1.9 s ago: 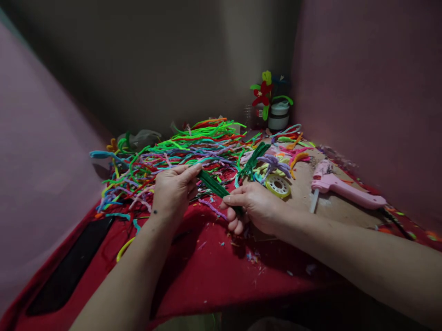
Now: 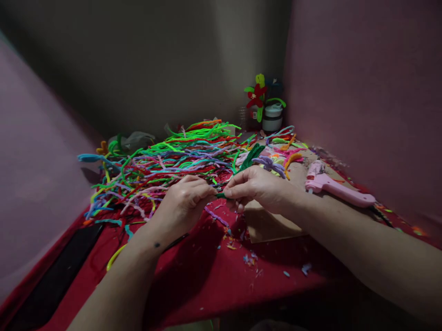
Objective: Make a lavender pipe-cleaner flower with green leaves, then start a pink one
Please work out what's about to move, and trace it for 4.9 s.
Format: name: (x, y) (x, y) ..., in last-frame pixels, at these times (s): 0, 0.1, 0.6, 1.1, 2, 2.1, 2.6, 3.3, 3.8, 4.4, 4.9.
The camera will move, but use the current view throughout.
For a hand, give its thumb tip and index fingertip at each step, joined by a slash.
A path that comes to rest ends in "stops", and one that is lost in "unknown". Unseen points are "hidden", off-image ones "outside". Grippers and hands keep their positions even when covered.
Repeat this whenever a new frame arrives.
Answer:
dark green pipe-cleaner leaf: (221, 195) (224, 199) (225, 194) (224, 181) (231, 181) (231, 180) (221, 172) (208, 161) (203, 175) (209, 186) (211, 166)
left hand: (214, 194)/(217, 202) (215, 195)/(217, 203) (216, 199)/(218, 201) (220, 189)/(223, 196) (219, 192)/(222, 195) (219, 191)/(221, 196) (218, 196)/(220, 205) (213, 181)/(212, 184) (224, 186)/(220, 189) (200, 174)/(197, 166) (225, 185)/(220, 190)

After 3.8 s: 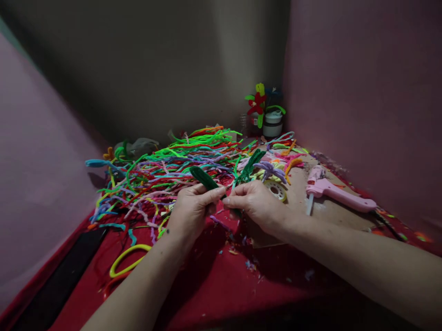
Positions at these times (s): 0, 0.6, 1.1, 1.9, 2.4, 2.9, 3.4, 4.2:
dark green pipe-cleaner leaf: (206, 179) (212, 190) (213, 171) (242, 145) (256, 162) (258, 158) (242, 151) (244, 161)
lavender pipe-cleaner flower: (270, 170) (270, 170) (270, 170) (270, 170) (270, 170) (270, 159) (264, 156) (259, 160)
left hand: (226, 190)/(222, 193) (203, 179)/(201, 171) (227, 189)/(222, 194) (257, 179)/(253, 186) (264, 190)/(258, 194) (264, 186)/(259, 190) (253, 184)/(250, 191) (254, 185)/(248, 198)
right hand: (224, 204)/(232, 214) (222, 209)/(230, 222) (222, 198)/(225, 210) (261, 172)/(251, 171) (272, 195)/(264, 192) (263, 186)/(260, 171) (256, 178)/(254, 180) (250, 181)/(252, 189)

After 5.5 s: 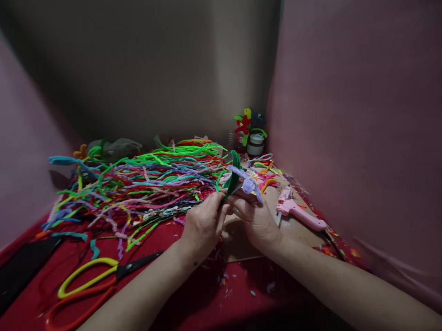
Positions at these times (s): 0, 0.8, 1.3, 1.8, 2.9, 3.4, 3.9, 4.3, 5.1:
dark green pipe-cleaner leaf: (234, 173) (232, 170) (232, 173) (254, 172) (257, 186) (234, 171) (227, 160) (228, 161) (231, 177)
lavender pipe-cleaner flower: (247, 182) (241, 178) (239, 175) (240, 182) (235, 179) (230, 166) (239, 173) stops
left hand: (227, 206)/(230, 200) (222, 203)/(229, 199) (228, 199)/(225, 208) (229, 200)/(224, 215) (227, 210)/(225, 218) (221, 197)/(223, 205) (228, 201)/(229, 212) (224, 204)/(227, 205) (228, 200)/(224, 213)

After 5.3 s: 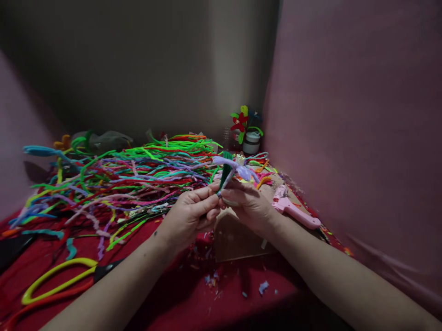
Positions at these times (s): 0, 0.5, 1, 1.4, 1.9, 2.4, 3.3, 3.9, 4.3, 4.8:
dark green pipe-cleaner leaf: (226, 170) (223, 174) (223, 169) (227, 169) (229, 172) (226, 164) (214, 152) (216, 154) (215, 154) (214, 164)
lavender pipe-cleaner flower: (237, 167) (226, 165) (221, 157) (219, 157) (224, 164) (217, 157) (227, 163) stops
left hand: (222, 195)/(222, 205) (210, 192)/(213, 199) (212, 187)/(206, 200) (214, 189)/(216, 197) (214, 197)/(216, 193) (216, 189)/(210, 201) (219, 193)/(213, 206) (216, 192)/(218, 195) (216, 189)/(213, 199) (213, 190)/(210, 197)
right hand: (222, 194)/(219, 190) (211, 187)/(207, 184) (211, 186)/(208, 182) (214, 186)/(210, 186) (214, 186)/(208, 185) (212, 189)/(206, 190) (215, 187)/(212, 186) (216, 189)/(215, 185) (213, 188)/(209, 185) (214, 190)/(207, 184)

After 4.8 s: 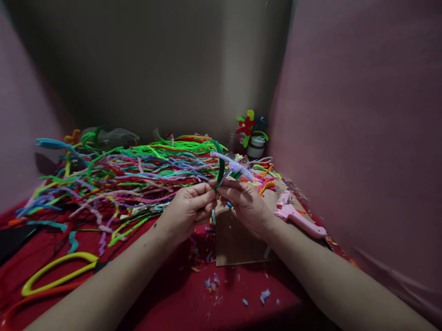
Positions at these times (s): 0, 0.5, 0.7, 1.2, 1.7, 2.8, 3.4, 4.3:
dark green pipe-cleaner leaf: (221, 165) (225, 169) (224, 172) (228, 172) (236, 173) (246, 167) (248, 175) (237, 166)

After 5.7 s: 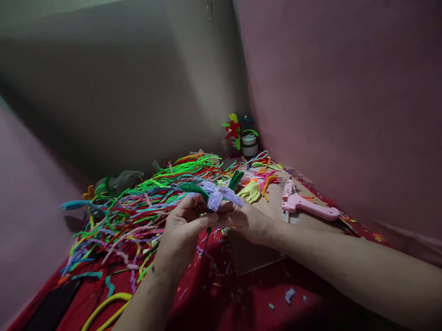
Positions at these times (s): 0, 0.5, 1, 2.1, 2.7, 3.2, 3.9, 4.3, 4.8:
dark green pipe-cleaner leaf: (195, 188) (171, 228) (186, 185) (204, 171) (214, 182) (219, 183) (238, 178) (240, 181) (244, 190)
lavender pipe-cleaner flower: (219, 193) (209, 195) (219, 183) (226, 179) (221, 175) (227, 178) (217, 173) (221, 173) (224, 180)
left hand: (217, 215)/(211, 201) (210, 218)/(204, 203) (207, 207)/(202, 197) (217, 211)/(218, 212) (218, 208)/(217, 210) (220, 214)/(221, 210) (218, 206)/(219, 211) (220, 207)/(221, 215) (214, 213)/(217, 214)
right hand: (212, 225)/(205, 217) (210, 227)/(202, 216) (213, 210)/(209, 206) (216, 203)/(214, 212) (217, 203)/(215, 210) (218, 201)/(220, 210) (219, 199)/(219, 209) (220, 200)/(223, 208) (214, 205)/(213, 210)

